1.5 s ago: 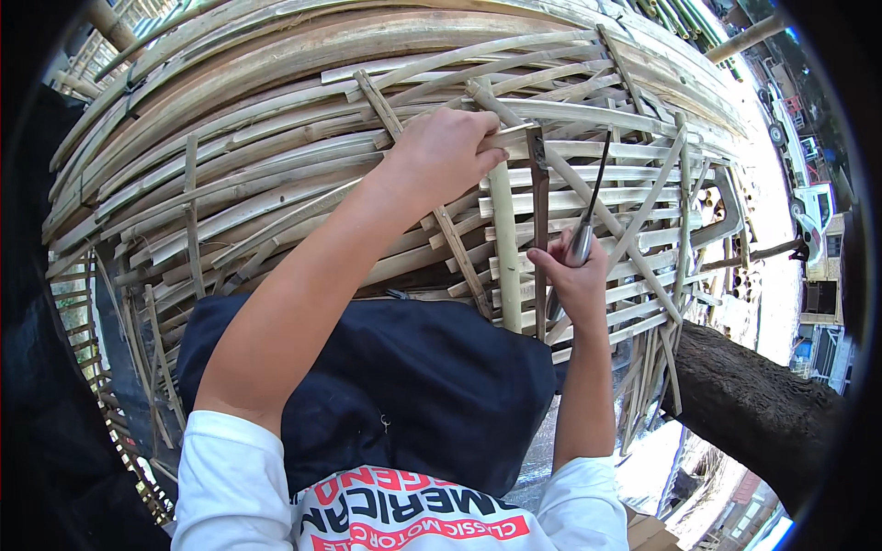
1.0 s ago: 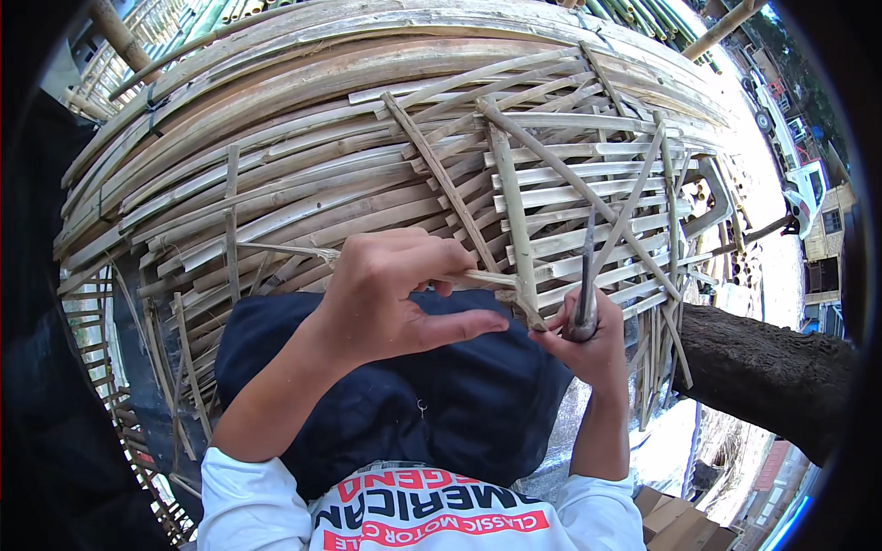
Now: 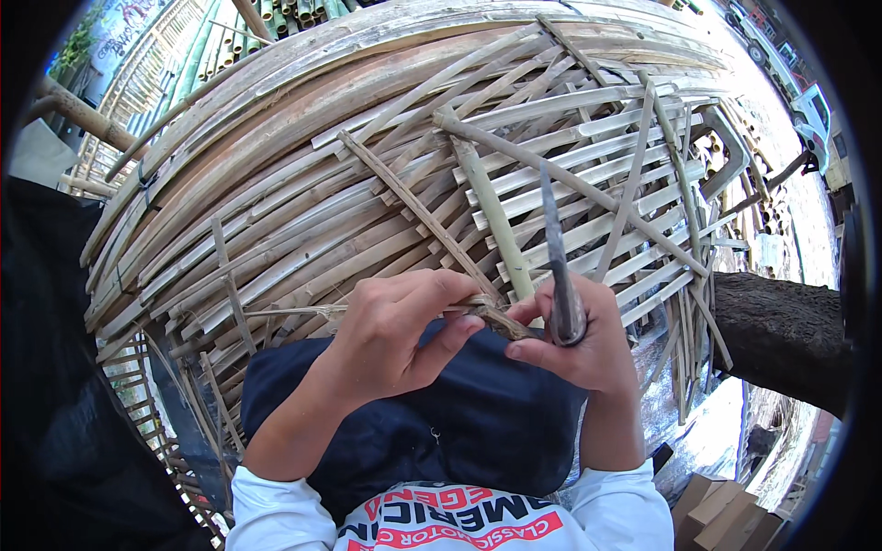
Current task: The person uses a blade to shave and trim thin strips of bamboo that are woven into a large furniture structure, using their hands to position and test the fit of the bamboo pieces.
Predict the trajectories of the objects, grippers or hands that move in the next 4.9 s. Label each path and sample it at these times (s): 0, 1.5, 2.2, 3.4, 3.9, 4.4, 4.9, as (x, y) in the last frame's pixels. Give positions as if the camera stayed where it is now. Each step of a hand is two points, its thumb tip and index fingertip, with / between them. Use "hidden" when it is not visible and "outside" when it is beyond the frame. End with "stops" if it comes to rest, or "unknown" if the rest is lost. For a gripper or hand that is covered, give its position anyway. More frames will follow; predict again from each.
machete with metal handle: (555, 251) (527, 187) (540, 196) (555, 175) (518, 192) (595, 117) (516, 195)
L-shaped bamboo strip piece: (493, 317) (486, 200) (469, 191) (472, 199) (462, 201) (471, 198) (454, 210)
left hand: (479, 321)/(472, 296) (484, 184)/(472, 185) (499, 255)/(516, 229) (554, 297)/(572, 251) (542, 309)/(572, 252) (544, 310)/(571, 252) (533, 307)/(569, 259)
right hand: (502, 358)/(544, 320) (516, 249)/(529, 232) (524, 246)/(545, 239) (572, 224)/(575, 178) (564, 209)/(553, 167) (603, 183)/(606, 156) (576, 189)/(569, 179)

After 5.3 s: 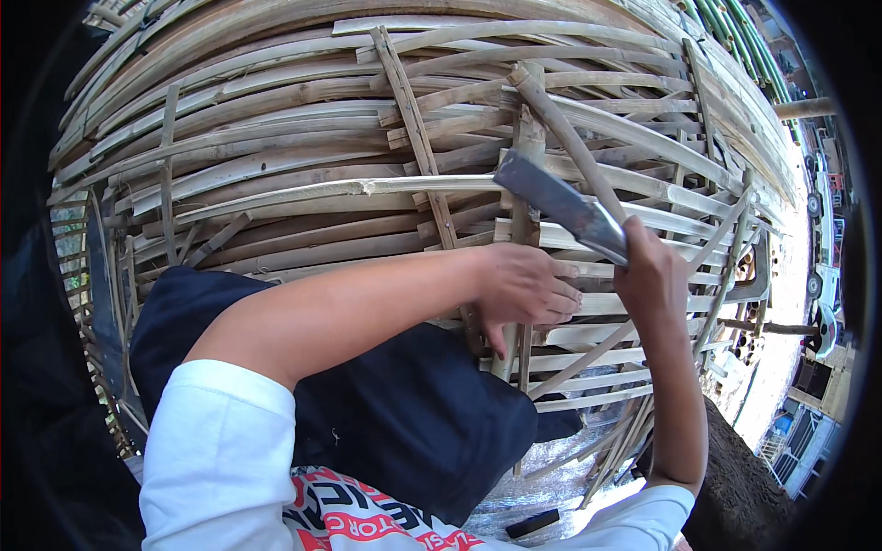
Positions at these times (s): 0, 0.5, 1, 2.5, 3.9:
machete with metal handle: (562, 205) (605, 190) (560, 222) (565, 219) (546, 299)
L-shaped bamboo strip piece: (480, 183) (495, 185) (485, 187) (490, 183) (506, 182)
left hand: (500, 350)/(567, 315) (503, 349)/(568, 310) (507, 353)/(575, 315) (505, 347)/(575, 313) (315, 206)/(316, 188)
right hand: (627, 257)/(627, 230) (638, 241)/(644, 218) (629, 272)/(626, 252) (616, 267)/(614, 244) (525, 348)/(549, 342)

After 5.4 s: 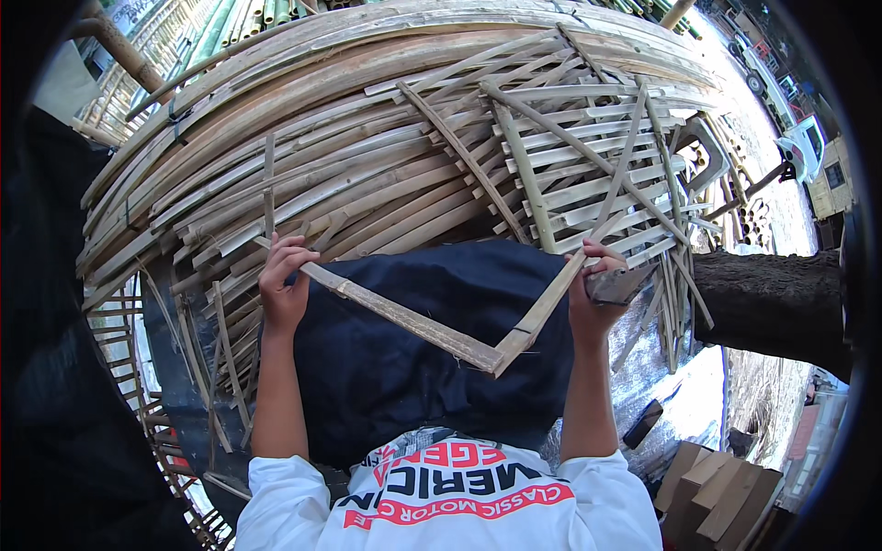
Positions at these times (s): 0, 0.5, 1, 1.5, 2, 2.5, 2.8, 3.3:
machete with metal handle: (616, 287) (630, 217) (556, 146) (534, 130) (526, 137) (529, 153) (605, 306) hidden
L-shaped bamboo strip piece: (475, 353) (576, 103) (492, 102) (488, 86) (472, 100) stops
left hand: (310, 262)/(315, 254) (350, 205)/(347, 176) (336, 215)/(339, 184) (345, 166)/(348, 138) (318, 300)/(294, 268) (296, 349)/(271, 331) (345, 344)/(327, 316) (300, 263)/(297, 259)
right hand: (568, 258)/(591, 266) (628, 245)/(645, 243) (584, 186)/(589, 174) (548, 169)/(558, 165) (548, 171)/(555, 170) (545, 193)/(556, 185) (596, 336)/(608, 335) (552, 396)/(564, 395)

